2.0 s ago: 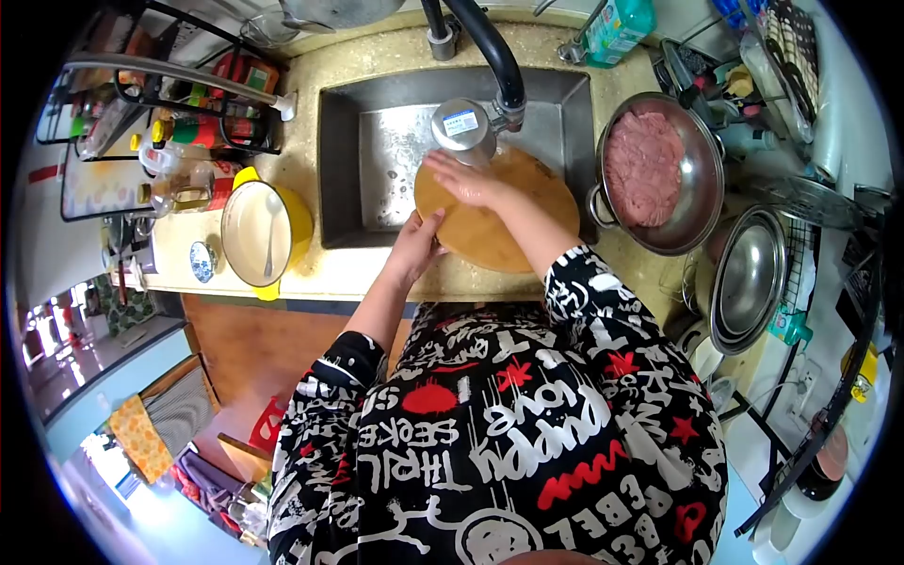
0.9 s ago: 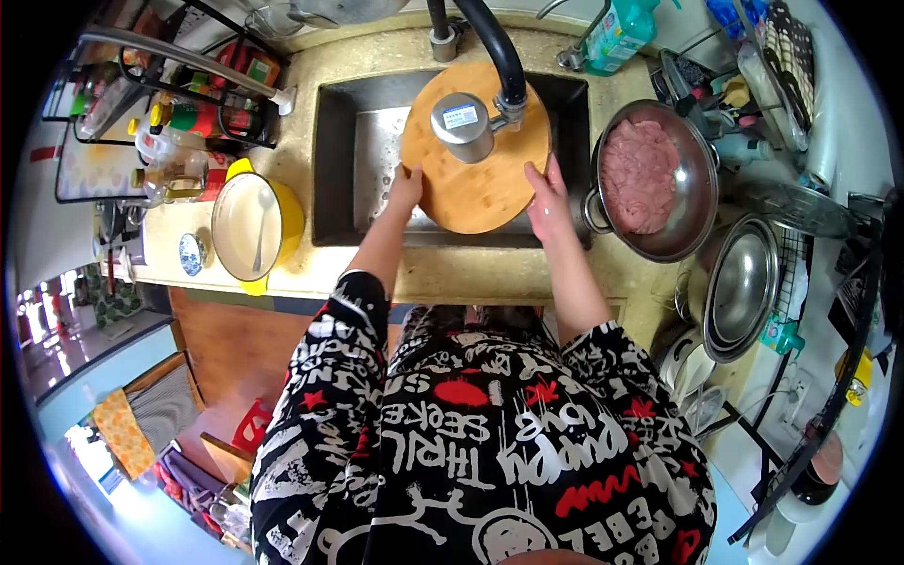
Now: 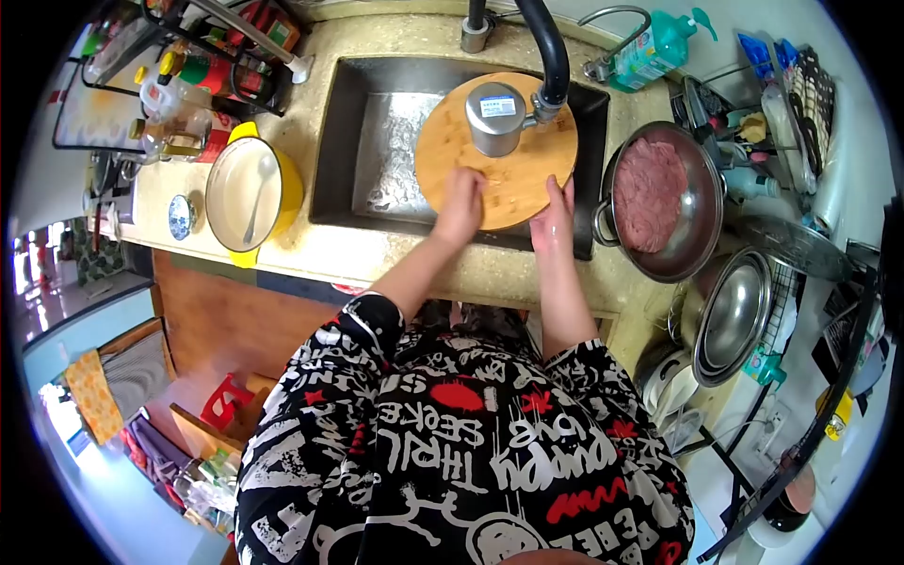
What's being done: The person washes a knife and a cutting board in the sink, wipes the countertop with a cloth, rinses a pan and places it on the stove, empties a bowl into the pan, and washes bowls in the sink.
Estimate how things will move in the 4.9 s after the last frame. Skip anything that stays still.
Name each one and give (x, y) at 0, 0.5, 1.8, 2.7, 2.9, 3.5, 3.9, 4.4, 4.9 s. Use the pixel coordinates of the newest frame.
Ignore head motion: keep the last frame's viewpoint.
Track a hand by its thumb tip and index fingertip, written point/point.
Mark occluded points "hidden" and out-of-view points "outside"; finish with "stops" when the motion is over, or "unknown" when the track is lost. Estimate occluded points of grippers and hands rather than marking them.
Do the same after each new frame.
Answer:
round wooden cutting board: (497, 153) (499, 154) (451, 217) (457, 217) (458, 216) (452, 212) (450, 216) (447, 216) (441, 192)
left hand: (476, 186)/(479, 182) (453, 173)/(458, 165) (413, 266)/(419, 258) (419, 268)/(426, 258) (419, 266)/(426, 256) (421, 265)/(428, 253) (420, 262)/(429, 254) (420, 261)/(432, 253) (375, 217)/(389, 205)
right hand: (553, 176)/(558, 162) (563, 184)/(567, 168) (491, 172)/(493, 157) (394, 237)/(368, 217) (384, 194)/(367, 175) (475, 127)/(470, 121) (486, 130)/(482, 136) (476, 144)/(471, 155) (520, 160)/(496, 174)

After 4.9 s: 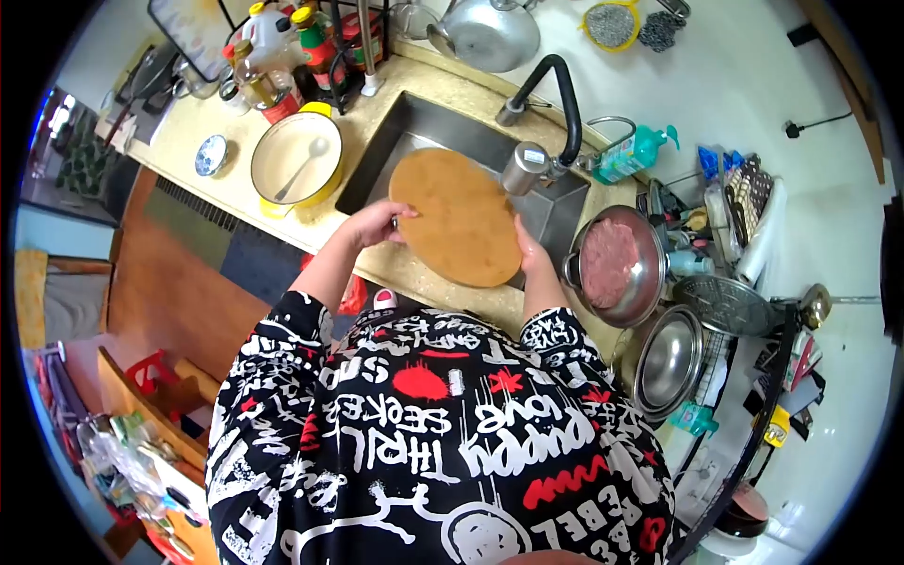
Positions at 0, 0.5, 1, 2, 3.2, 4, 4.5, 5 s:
round wooden cutting board: (455, 218) (494, 200) (504, 196) (458, 205) (451, 193) (468, 243) (481, 251) (450, 226)
left hand: (413, 212)/(421, 210) (446, 195)/(430, 182) (509, 228)/(510, 200) (430, 194)/(434, 189) (406, 184)/(411, 185) (428, 229)/(430, 230) (440, 228)/(444, 230) (413, 167)/(413, 177)
right hand: (515, 214)/(492, 222) (540, 225)/(538, 216) (549, 225)/(547, 217) (510, 233)/(495, 235) (500, 214)/(524, 190) (499, 209)/(504, 198) (467, 192)/(464, 180) (519, 210)/(498, 214)

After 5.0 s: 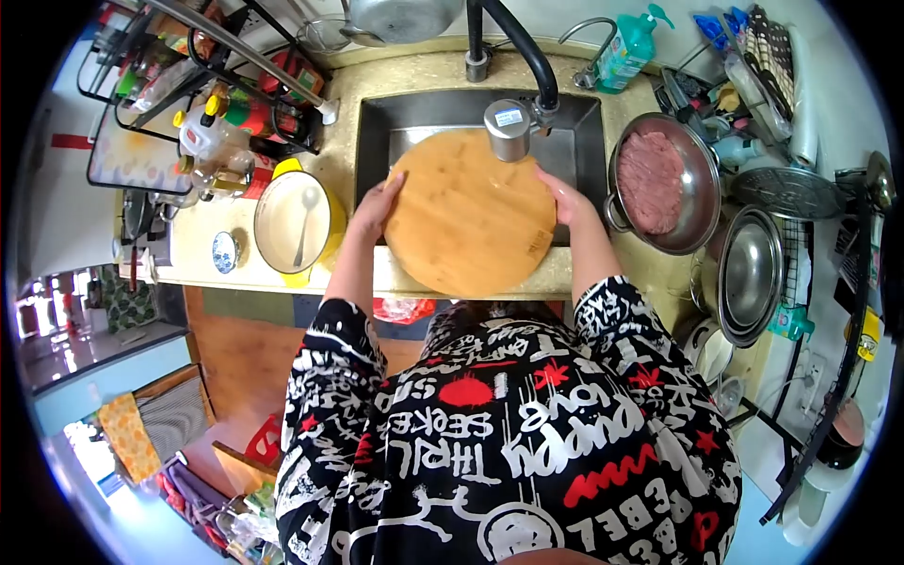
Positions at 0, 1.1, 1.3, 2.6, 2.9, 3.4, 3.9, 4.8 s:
round wooden cutting board: (469, 213) (518, 179) (520, 175) (474, 206) (490, 224) (490, 231) (466, 218) (471, 175)
left hand: (402, 174)/(410, 180) (459, 177)/(441, 164) (513, 184)/(485, 169) (462, 253)/(464, 242) (464, 268)/(464, 253) (455, 269)/(459, 255) (444, 266)/(445, 248) (419, 210)/(416, 190)
right hand: (532, 166)/(514, 177) (565, 204)/(565, 186) (569, 198)/(569, 180) (486, 164)/(495, 145) (438, 219)/(423, 200) (413, 229)/(398, 215) (490, 182)/(490, 168) (554, 165)/(530, 162)

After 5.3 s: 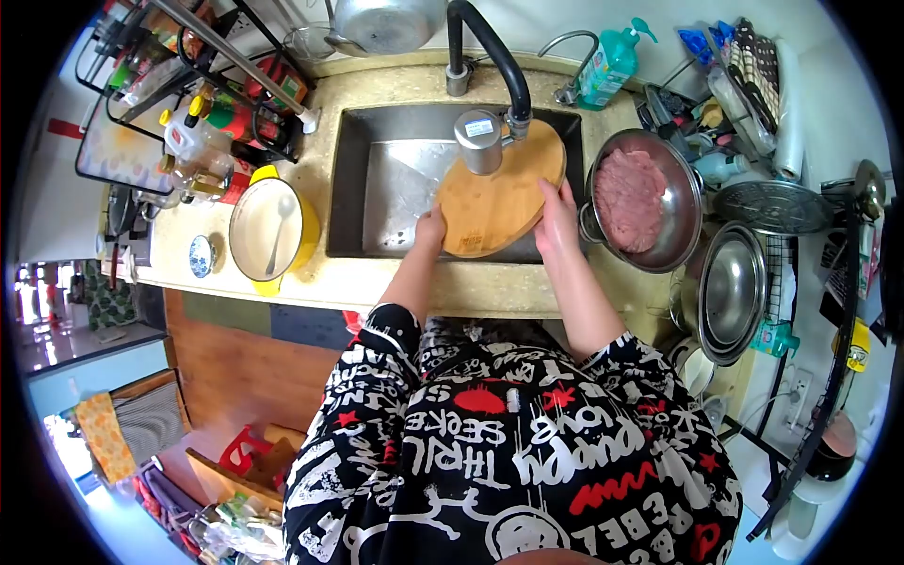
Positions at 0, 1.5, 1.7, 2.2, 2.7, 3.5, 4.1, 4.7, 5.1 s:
round wooden cutting board: (499, 189) (501, 180) (490, 194) (425, 214) (396, 185) (389, 241) (281, 340) (218, 315) (157, 321)
left hand: (438, 203)/(438, 212) (441, 202)/(454, 204) (420, 203)/(430, 200) (375, 226)/(371, 210) (360, 179)/(348, 174) (276, 344)/(257, 330) (240, 389)/(228, 368) (168, 336)/(168, 320) (114, 237)/(118, 226)
right hand: (542, 179)/(545, 165) (542, 184)/(559, 169) (563, 189)/(559, 183) (532, 189)/(532, 179) (488, 63)/(480, 53) (459, 251)/(464, 187) (259, 381)/(256, 369) (179, 333)/(182, 323) (110, 340)/(112, 332)

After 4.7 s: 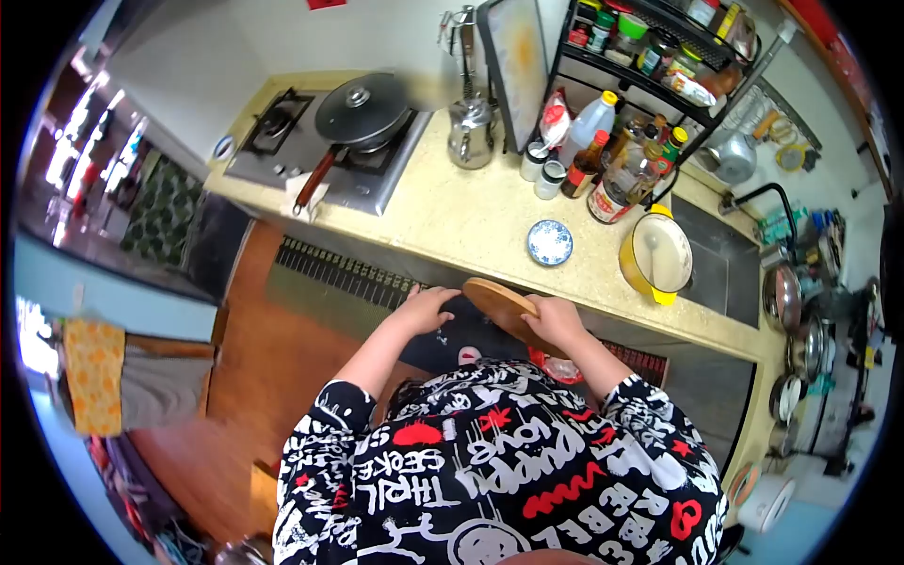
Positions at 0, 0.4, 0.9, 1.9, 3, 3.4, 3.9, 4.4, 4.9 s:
round wooden cutting board: (511, 314) (501, 286) (485, 214) (537, 72) hidden hidden (529, 102) stops
white cleaning cloth: (304, 194) (304, 194) (304, 194) (304, 194) (306, 196) (346, 224) (463, 232) (437, 230) (375, 206)
gray rectangular cutting board: (516, 68) (516, 68) (516, 59) (522, 57) (504, 112) stops
left hand: (453, 316)/(460, 295) (479, 143)/(472, 135) (507, 32)/(495, 18) (512, 36)/(501, 24) (302, 207)/(301, 198) (325, 221)/(327, 200) (455, 245)/(462, 226) (361, 240)/(366, 236) (358, 237)/(363, 233)
right hand: (525, 316)/(530, 306) (503, 278)/(522, 267) (483, 196)/(512, 184) (535, 37)/(544, 33) (342, 222)/(335, 209) (342, 225)/(338, 214) (450, 239)/(452, 230) (409, 219)/(426, 202) (353, 200)/(354, 182)

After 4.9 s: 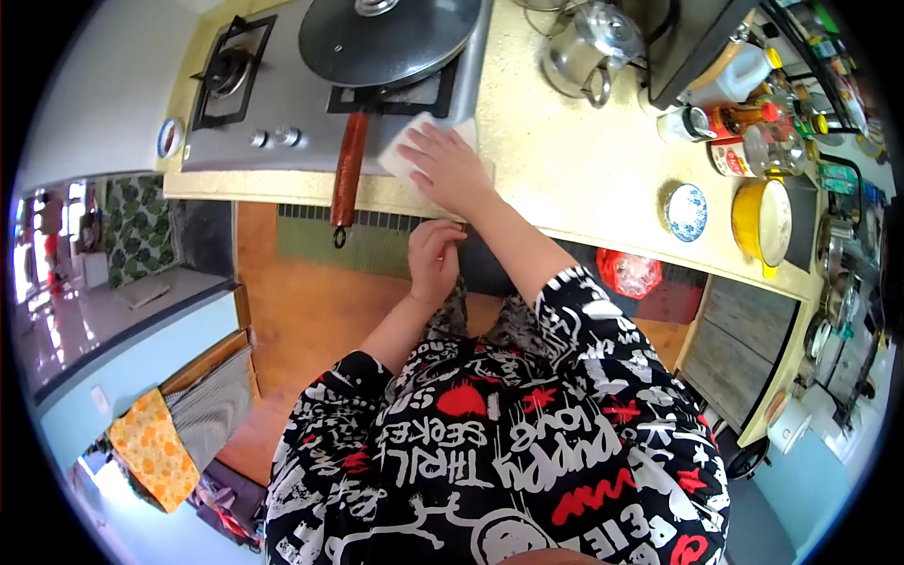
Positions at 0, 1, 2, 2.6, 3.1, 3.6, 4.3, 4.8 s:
white cleaning cloth: (431, 155) (643, 162) (732, 259) (567, 232) (746, 299) (742, 342) (580, 338) (252, 341)
small blue and white bowl: (685, 212) (685, 212) (593, 156) (591, 151) (580, 148) stops
left hand: (450, 240)/(459, 237) (687, 235)/(728, 206) (606, 196)/(624, 140) (596, 187)/(621, 133) (663, 254)/(690, 227) (707, 328)/(717, 316) (564, 341)/(561, 332) (261, 319)/(254, 307)
right hand: (416, 173)/(408, 142) (605, 162)/(626, 137) (719, 254)/(726, 244) (523, 239)/(519, 216) (735, 291)/(740, 274) (737, 335)/(734, 322) (572, 322)/(566, 303) (303, 319)/(309, 316)

